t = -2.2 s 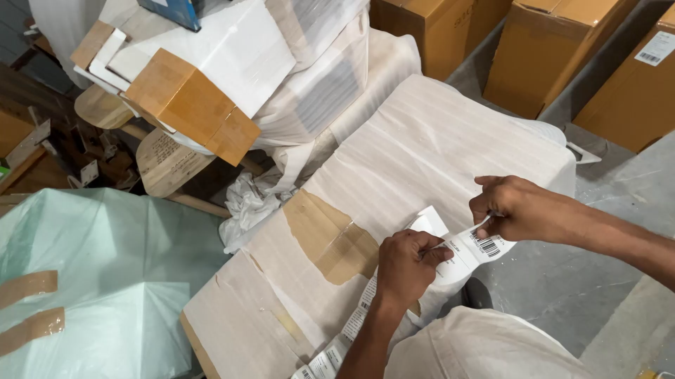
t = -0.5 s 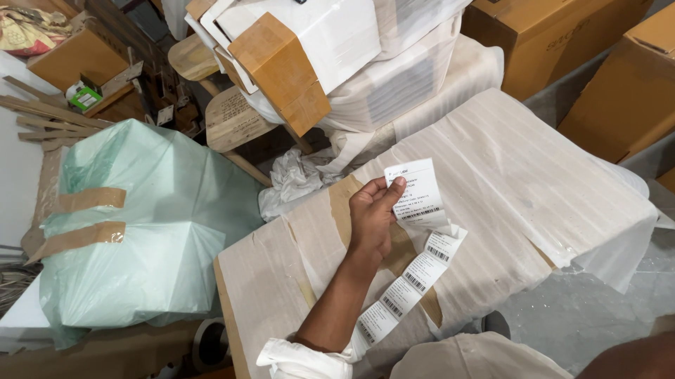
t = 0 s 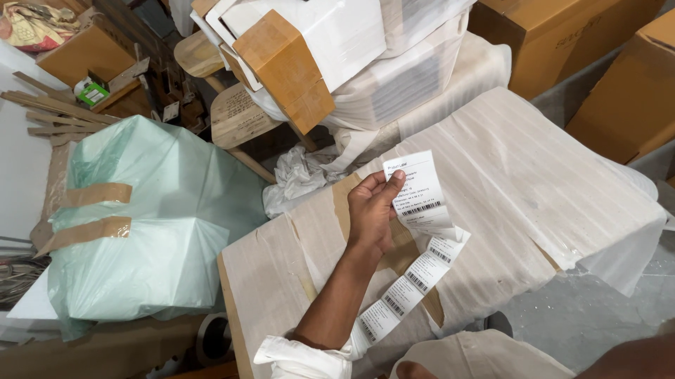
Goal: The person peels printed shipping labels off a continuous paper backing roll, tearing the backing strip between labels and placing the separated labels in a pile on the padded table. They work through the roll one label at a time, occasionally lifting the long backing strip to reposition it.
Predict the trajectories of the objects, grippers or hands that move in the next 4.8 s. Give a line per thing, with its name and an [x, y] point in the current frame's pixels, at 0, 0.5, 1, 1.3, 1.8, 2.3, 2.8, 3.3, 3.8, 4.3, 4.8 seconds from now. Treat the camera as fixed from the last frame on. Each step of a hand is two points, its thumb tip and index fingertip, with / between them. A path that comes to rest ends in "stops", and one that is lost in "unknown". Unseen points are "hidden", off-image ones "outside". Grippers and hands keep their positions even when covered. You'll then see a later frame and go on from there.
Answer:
long folded strip of barcode labels: [416, 280] [416, 281] [469, 212] [509, 214] [500, 246] [495, 244] [460, 272] [379, 307] [373, 318] [464, 286] [470, 291]
left hand: [401, 174]/[402, 175] [399, 171]/[401, 172] [469, 210]/[460, 176] [475, 262]/[475, 255] [467, 278]/[467, 270] [459, 276]/[462, 276] [441, 280]/[438, 284] [448, 278]/[444, 278] [452, 274]/[447, 271] [449, 274]/[446, 272] [467, 273]/[461, 273]

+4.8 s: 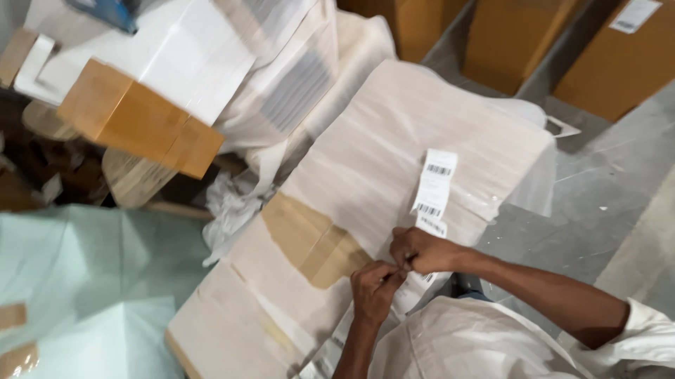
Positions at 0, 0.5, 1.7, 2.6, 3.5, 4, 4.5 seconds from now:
long folded strip of barcode labels: [411, 290] [340, 338] [374, 306] [330, 357] outside outside outside
short strip of barcode labels: hidden hidden [408, 148] [430, 134] [302, 258] [359, 231] [353, 250]
left hand: [403, 273]/[398, 273] [404, 275]/[404, 273] [371, 300]/[364, 295] [389, 290]/[377, 273] [312, 360]/[303, 348] [331, 346]/[320, 335] [351, 334]/[344, 328]
right hand: [415, 269]/[409, 270] [414, 268]/[413, 268] [452, 126]/[444, 115] [452, 112]/[449, 97] [331, 245]/[333, 241] [407, 254]/[404, 246] [420, 264]/[390, 262]

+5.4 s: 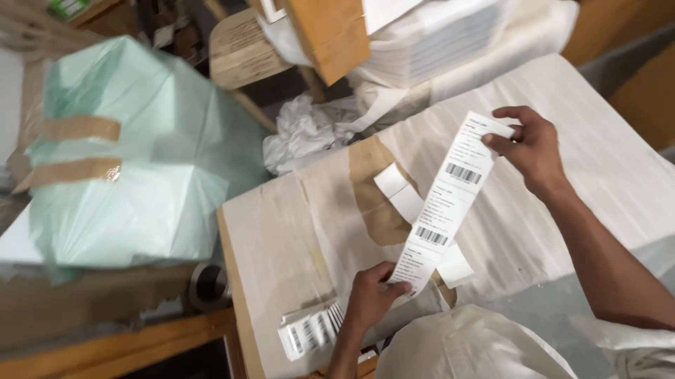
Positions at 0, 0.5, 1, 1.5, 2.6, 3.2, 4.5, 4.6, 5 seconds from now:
long folded strip of barcode labels: [427, 242] [416, 246] [422, 248] [429, 237] [386, 290] [376, 300] [344, 302] [343, 303] [361, 302]
short strip of barcode labels: hidden hidden hidden hidden hidden hidden [473, 222] [479, 213] [445, 216]
left hand: [410, 286]/[406, 270] [388, 275]/[387, 268] [389, 273]/[389, 267] [390, 263]/[390, 259] [394, 268]/[395, 261] [399, 269]/[397, 262] [401, 258]/[398, 256] [399, 258]/[395, 251] [420, 249]/[410, 229]
right hand: [486, 139]/[494, 116] [523, 124]/[529, 111] [554, 115]/[562, 108] [607, 95]/[618, 89] [414, 254]/[412, 252] [405, 264]/[405, 263] [432, 242]/[432, 238] [438, 234]/[439, 227] [429, 240]/[435, 217]

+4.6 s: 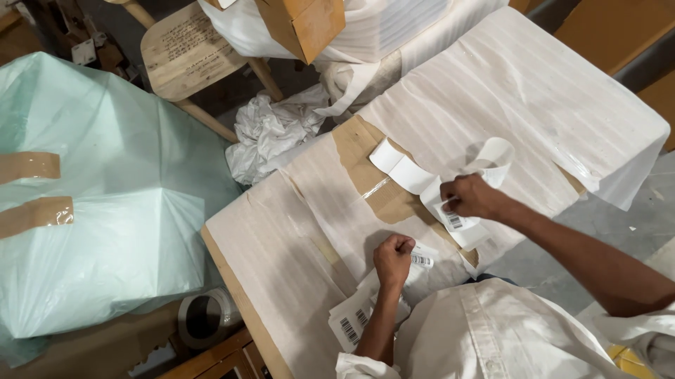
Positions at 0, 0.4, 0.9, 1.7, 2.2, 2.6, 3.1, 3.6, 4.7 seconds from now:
long folded strip of barcode labels: [364, 307] [382, 302] [382, 302] [382, 302] [393, 269] [394, 279] [403, 274] [402, 267] [394, 257]
short strip of barcode labels: [485, 179] [461, 187] [478, 185] [421, 187] [417, 173] stops
left hand: [415, 244]/[408, 238] [439, 228]/[424, 211] [479, 265]/[483, 252] [497, 252]/[482, 233] [412, 252]/[385, 238] [440, 281]/[401, 250] [399, 303]/[353, 289] [391, 294]/[365, 276] [392, 268]/[368, 258]
right hand: [448, 211]/[446, 204] [449, 216]/[449, 191] [474, 163]/[483, 157] [399, 164]/[389, 140] [443, 208]/[434, 199] [441, 228]/[425, 210] [414, 239]/[424, 216] [396, 258]/[407, 256] [392, 245]/[402, 257]

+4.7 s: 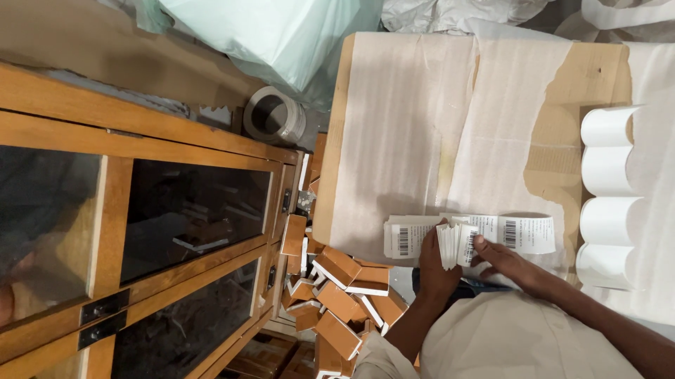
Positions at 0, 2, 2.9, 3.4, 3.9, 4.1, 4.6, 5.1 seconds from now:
long folded strip of barcode labels: [456, 240] [409, 215] [445, 219] [442, 220] [528, 286] [593, 350] outside outside
left hand: [455, 253]/[446, 224] [354, 212]/[356, 197] [356, 191]/[353, 178] [341, 192]/[295, 197] outside outside outside outside

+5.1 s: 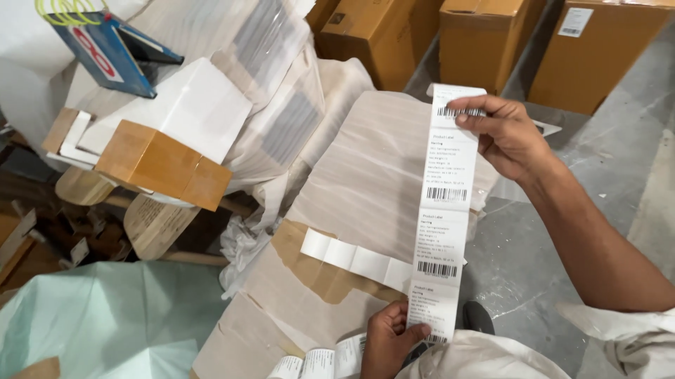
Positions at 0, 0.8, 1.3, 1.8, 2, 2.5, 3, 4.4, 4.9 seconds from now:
long folded strip of barcode labels: [422, 311] [410, 296] [302, 376] outside outside outside outside outside outside
short strip of barcode labels: hidden hidden hidden hidden hidden hidden hidden [371, 243] [242, 217]
left hand: [429, 325]/[425, 309] [400, 327]/[401, 314] [402, 320]/[403, 312] [404, 317]/[407, 317] [414, 322]/[414, 320] [428, 330]/[423, 325] [425, 326]/[420, 327] [397, 335]/[394, 318] [380, 333]/[375, 313]
right hand: [461, 119]/[453, 107] [474, 100]/[461, 70] [560, 64]/[581, 95] [566, 103]/[566, 91] [493, 193]/[510, 141] [433, 328]/[424, 319] [435, 322]/[424, 317] [328, 223]/[339, 214] [223, 183]/[231, 183]

